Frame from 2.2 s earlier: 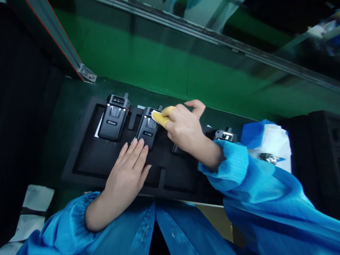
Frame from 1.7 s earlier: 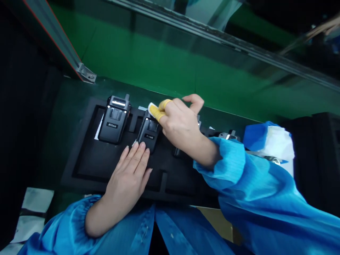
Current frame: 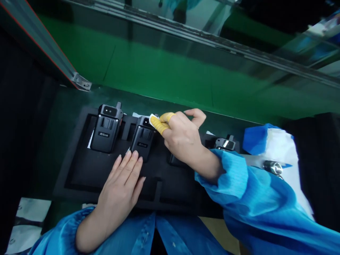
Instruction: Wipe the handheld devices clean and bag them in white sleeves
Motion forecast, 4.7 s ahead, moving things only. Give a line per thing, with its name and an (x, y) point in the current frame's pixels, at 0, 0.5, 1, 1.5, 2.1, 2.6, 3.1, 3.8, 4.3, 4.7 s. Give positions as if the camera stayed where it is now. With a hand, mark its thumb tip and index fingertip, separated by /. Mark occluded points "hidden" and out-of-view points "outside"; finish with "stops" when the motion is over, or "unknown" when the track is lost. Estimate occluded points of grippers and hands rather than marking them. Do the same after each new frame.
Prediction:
black handheld device: (225, 147) (225, 147) (225, 147) (225, 147) (225, 147) (225, 147) (225, 147) (225, 147) (225, 147) (230, 158)
small white wipe: (152, 119) (141, 141) (165, 130) (111, 106) (111, 108) (139, 110) (110, 133) (271, 161) (237, 166) (240, 180)
left hand: (141, 174)/(142, 160) (139, 176)/(141, 163) (137, 178)/(139, 164) (110, 164)/(107, 149) (109, 165)/(108, 150) (109, 166)/(108, 150) (108, 165)/(107, 150) (111, 168)/(105, 146) (114, 157)/(86, 130) unknown
right hand: (165, 125)/(159, 129) (149, 148)/(149, 152) (173, 141)/(163, 140) (112, 107)/(115, 115) (113, 109)/(118, 118) (139, 115)/(137, 121) (108, 138)/(116, 148) (284, 184)/(274, 166) (246, 186)/(243, 171) (226, 170)/(242, 155)

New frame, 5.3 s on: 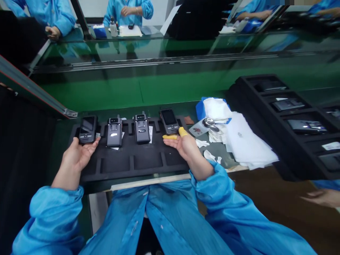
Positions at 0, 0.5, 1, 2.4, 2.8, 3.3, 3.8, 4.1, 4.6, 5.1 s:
black handheld device: (114, 132) (114, 132) (112, 125) (111, 128) stops
black handheld device: (141, 128) (141, 128) (141, 121) (145, 124) stops
small white wipe: (202, 143) (202, 143) (202, 143) (207, 142) (162, 113) (163, 114) (168, 112) (175, 134) (161, 120) (165, 138)
left hand: (76, 137)/(91, 132) (113, 144)/(95, 127) (106, 128)/(109, 127) (177, 158)/(177, 151) (186, 161)/(176, 141) (186, 160)/(175, 141) (186, 157)/(175, 141) (185, 158)/(176, 141) (183, 158)/(175, 142) (158, 155)/(158, 146)
right hand: (180, 128)/(171, 127) (143, 142)/(153, 119) (145, 126)/(146, 122) (217, 146)/(209, 145) (170, 112)/(165, 117) (171, 116)/(167, 123) (177, 112)/(169, 118) (184, 131)/(175, 136) (169, 120)/(164, 126) (177, 136)/(170, 141)

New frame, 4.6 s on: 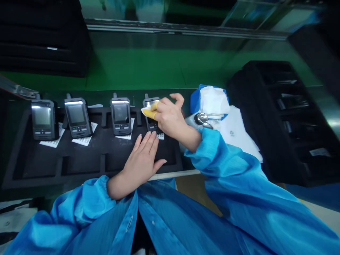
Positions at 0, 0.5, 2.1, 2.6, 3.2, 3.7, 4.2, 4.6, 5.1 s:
small white wipe: (145, 110) (147, 133) (202, 153) (202, 153) (196, 141) (190, 131) (149, 112) (148, 105) (152, 114)
left hand: (163, 158)/(158, 138) (133, 157)/(133, 146) (130, 154)/(126, 138) (129, 154)/(133, 136) (128, 154)/(136, 139) (143, 160)/(145, 149) (165, 161)/(158, 139) (163, 158)/(158, 139) (148, 154)/(145, 139)
right hand: (153, 112)/(147, 119) (160, 133)/(151, 137) (219, 152)/(213, 144) (205, 151)/(206, 153) (231, 134)/(229, 127) (199, 140)/(189, 130) (156, 113)/(151, 118) (158, 102)/(150, 108) (164, 117)/(150, 117)

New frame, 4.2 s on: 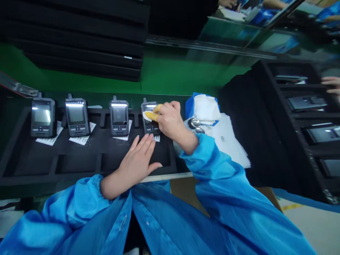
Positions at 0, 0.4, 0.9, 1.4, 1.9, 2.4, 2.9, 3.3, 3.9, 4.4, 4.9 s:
small white wipe: (147, 115) (146, 109) (149, 118) (117, 130) (116, 116) (128, 136) (127, 110) (111, 129) (88, 113) (95, 107) (85, 106)
left hand: (160, 163)/(154, 141) (159, 160)/(154, 141) (144, 155)/(142, 140) (130, 156)/(126, 141) (128, 155)/(126, 141) (127, 157)/(127, 144) (76, 160)/(77, 146) (80, 155)/(81, 141) (86, 153)/(88, 139) stops
right hand: (153, 116)/(148, 121) (155, 107)/(147, 112) (161, 121)/(147, 119) (119, 126)/(118, 129) (119, 119)/(119, 122) (134, 137)/(131, 142) (131, 113)/(124, 116) (113, 130)/(108, 133) (86, 114)/(87, 119) (96, 109)/(92, 112) (83, 106)/(85, 111)

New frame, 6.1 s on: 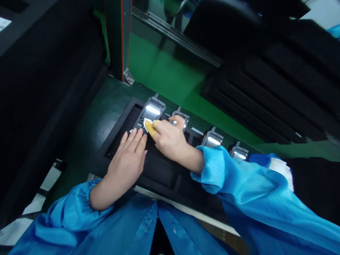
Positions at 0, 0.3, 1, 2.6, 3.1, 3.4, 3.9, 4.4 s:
black handheld device: (239, 154) (239, 154) (239, 154) (239, 154) (239, 154) (239, 154) (228, 157) (266, 161)
small white wipe: (147, 124) (138, 115) (143, 127) (233, 194) stops
white sleeve with recycling logo: hidden hidden hidden (317, 234) (310, 237) (303, 239) (284, 246) (273, 252)
right hand: (154, 123)/(152, 128) (145, 118)/(143, 126) (152, 131)/(147, 132) (297, 211)/(295, 208) unknown

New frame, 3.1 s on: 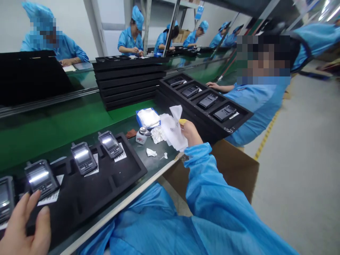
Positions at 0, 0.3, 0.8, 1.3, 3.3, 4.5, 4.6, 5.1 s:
black handheld device: (110, 145) (110, 145) (114, 145) (110, 135) (116, 159) (110, 165) stops
white sleeve with recycling logo: (156, 143) (141, 153) (100, 180) (92, 191) (115, 155) (104, 167) stops
white sleeve with recycling logo: hidden (167, 140) (167, 140) (167, 140) (167, 140) (78, 177) (56, 187) (33, 222)

